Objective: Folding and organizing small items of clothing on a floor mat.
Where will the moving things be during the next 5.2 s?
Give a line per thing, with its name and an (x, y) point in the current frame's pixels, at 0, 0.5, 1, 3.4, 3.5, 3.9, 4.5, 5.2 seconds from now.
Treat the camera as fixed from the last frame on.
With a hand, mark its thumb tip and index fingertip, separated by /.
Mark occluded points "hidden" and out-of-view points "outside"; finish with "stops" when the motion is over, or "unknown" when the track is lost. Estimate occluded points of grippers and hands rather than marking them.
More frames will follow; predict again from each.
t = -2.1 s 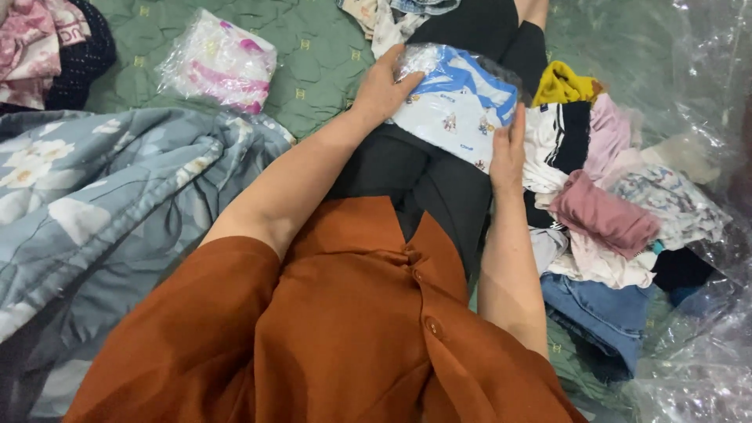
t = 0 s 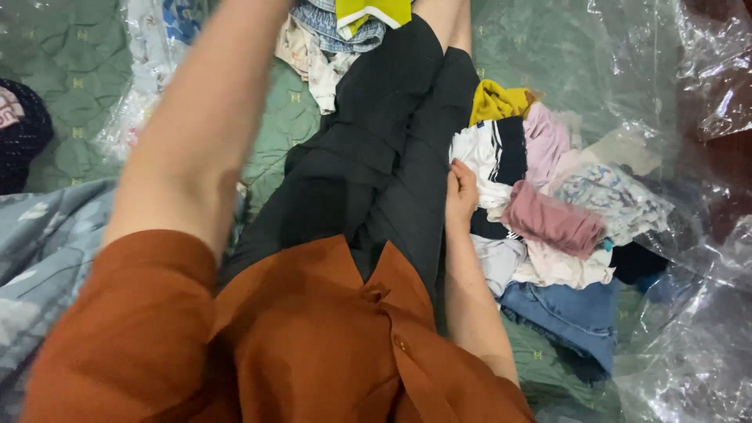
white garment with pink cartoon print: hidden (423, 119) (505, 64) (473, 71) (441, 104) (374, 153) (374, 157) (378, 147)
right hand: (451, 174)/(449, 169) (470, 84)/(540, 29) outside/(585, 43) (698, 8)/(688, 11) (554, 125)/(551, 119) (399, 260)/(392, 258) (400, 271)/(380, 251) (445, 232)/(433, 218)

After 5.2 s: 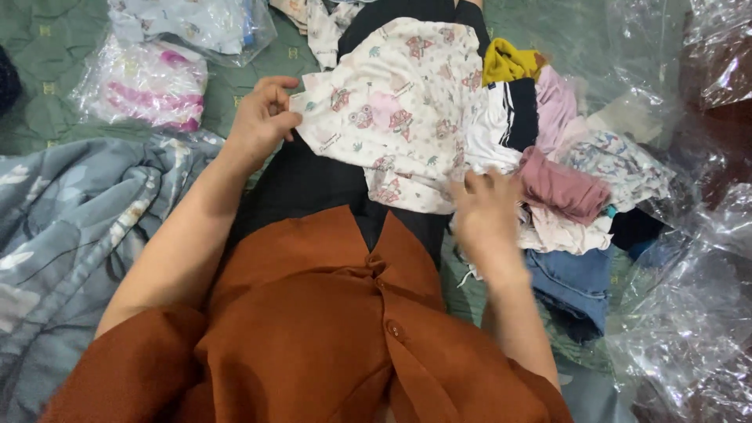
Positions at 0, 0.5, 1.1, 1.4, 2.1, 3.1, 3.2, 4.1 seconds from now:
white garment with pink cartoon print: (394, 112) (371, 141) (435, 112) (591, 50) (384, 125) (375, 137) (376, 138) (383, 83)
left hand: (299, 115)/(286, 116) (248, 210)/(266, 201) (342, 31)/(355, 20) (301, 18)/(302, 29) (265, 175)/(277, 166) (243, 171)/(253, 157) (246, 168)/(255, 157) (298, 30)/outside
right hand: (462, 203)/(450, 189) (406, 242)/(393, 229) (568, 100)/(568, 92) (689, 145)/(696, 160) (430, 262)/(430, 242) (454, 287)/(470, 274) (447, 294)/(460, 281) (498, 78)/(505, 67)

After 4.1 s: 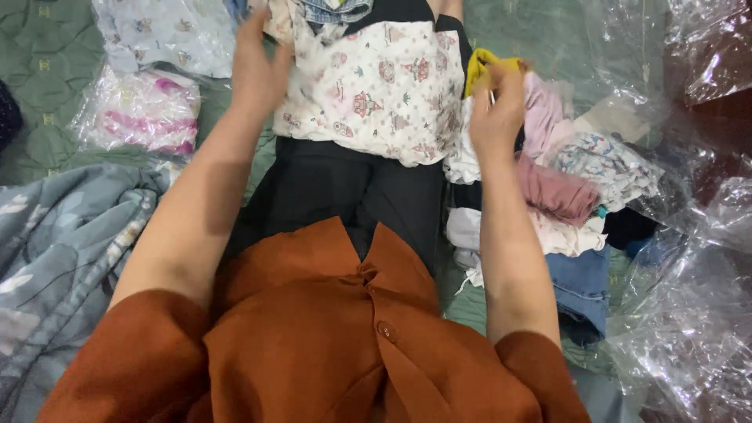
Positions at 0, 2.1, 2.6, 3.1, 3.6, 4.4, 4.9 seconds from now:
white garment with pink cartoon print: (370, 92) (510, 28) (367, 124) (373, 123) (366, 121) (365, 116) (375, 121)
left hand: (286, 47)/(262, 14) (358, 12)/outside (262, 102)/(260, 110) (305, 106)/(288, 110) (263, 87)/(280, 98) (258, 70)/(264, 62) (283, 122)/(287, 145)
right hand: (482, 79)/(488, 68) (556, 84)/(544, 58) (446, 162)/(444, 158) (460, 128)/(470, 113) (461, 125)/(469, 112) (472, 94)/(485, 62) (444, 115)/(458, 98)

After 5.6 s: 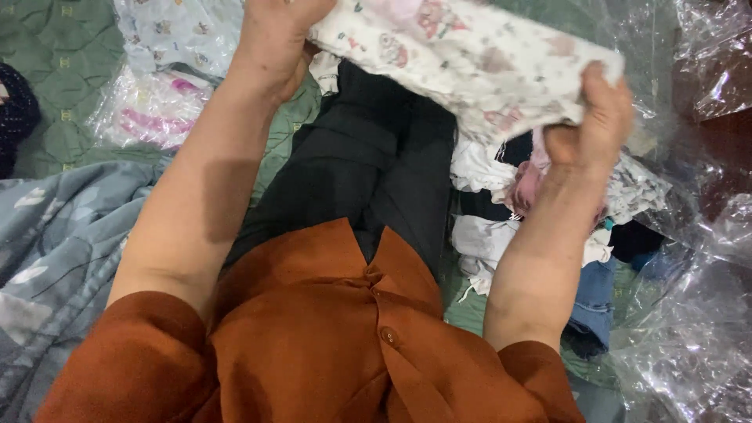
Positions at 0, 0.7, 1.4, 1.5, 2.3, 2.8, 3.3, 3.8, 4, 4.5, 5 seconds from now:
white garment with pink cartoon print: (458, 59) (392, 129) (341, 122) (338, 123) (388, 138) (396, 130) (391, 132) (396, 130) stops
clear plastic bag: hidden hidden hidden hidden hidden hidden (661, 155) (661, 155) (638, 140) (447, 116) (310, 138)
left hand: outside (321, 108)/(305, 107) (241, 93)/(255, 53) (239, 92)/(253, 51) (428, 152)/(426, 106) (401, 155)/(403, 108) (404, 172)/(402, 122) (429, 215)/(448, 179) (426, 216)/(446, 181) (327, 93)/(338, 71) (210, 104)/(211, 105)
right hand: (588, 73)/(597, 63) (359, 213)/(371, 161) (353, 241)/(340, 217) (353, 243)/(340, 218) (450, 185)/(447, 179) (400, 162)/(420, 123) (412, 166)/(435, 128) (557, 190)/(569, 174) (583, 178)/(577, 180) (358, 195)/(341, 165) (462, 178)/(476, 159)

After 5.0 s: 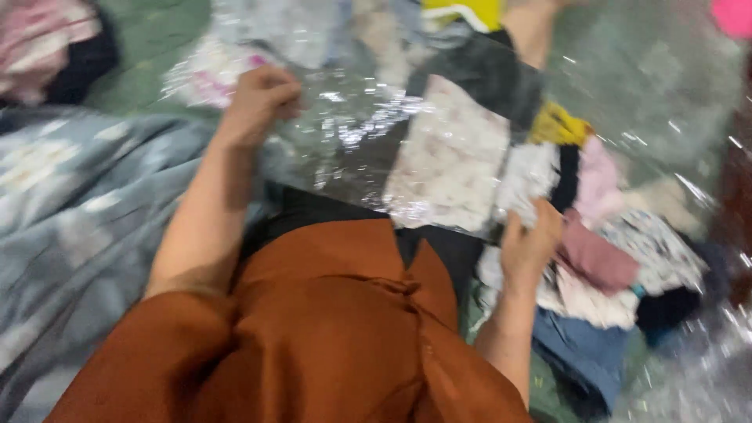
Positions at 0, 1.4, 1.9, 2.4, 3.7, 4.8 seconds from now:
white garment with pink cartoon print: (447, 155) (447, 155) (447, 155) (446, 157) (460, 185) (482, 157)
clear plastic bag: (394, 147) (431, 130) hidden hidden (427, 104) (455, 119)
left hand: (294, 90)/(295, 90) (327, 116)/(312, 80) unknown
right hand: (513, 216)/(533, 201) (552, 215)/(556, 202) (516, 204)/(536, 196) (481, 173)/(521, 149) (483, 219)/(514, 199) (516, 180)/(563, 145)

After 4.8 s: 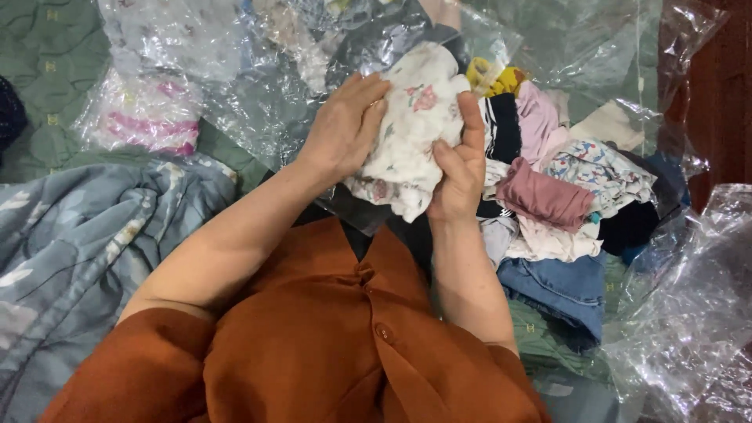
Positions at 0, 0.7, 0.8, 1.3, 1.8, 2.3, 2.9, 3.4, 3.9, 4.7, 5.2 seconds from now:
white garment with pink cartoon print: (411, 129) (350, 109) (332, 107) (337, 90) (369, 108) (364, 80) (349, 60) (358, 42) (373, 55) (396, 62) (372, 115)
clear plastic bag: (335, 100) (325, 99) (327, 98) (327, 94) (365, 96) (362, 102) (372, 104) (380, 104) (387, 115) (407, 134) (397, 156)
left hand: (381, 104)/(387, 84) (391, 136)/(393, 114) (391, 135)/(395, 111) (416, 131)/(424, 110) (486, 144)/(502, 129) (477, 161)/(491, 140) (479, 175)/(496, 153) (492, 191)/(512, 168) (489, 259)/(506, 240) (363, 181)/(376, 155) (385, 247)/(401, 227)
right hand: (435, 144)/(470, 99) (375, 161)/(403, 120) (369, 158)/(396, 116) (366, 143)/(390, 102) (376, 139)/(399, 100) (370, 118)/(395, 76) (373, 94)/(386, 46) (382, 79)/(404, 30) (404, 99)/(425, 56) (429, 104)/(442, 50) (406, 145)/(420, 102)

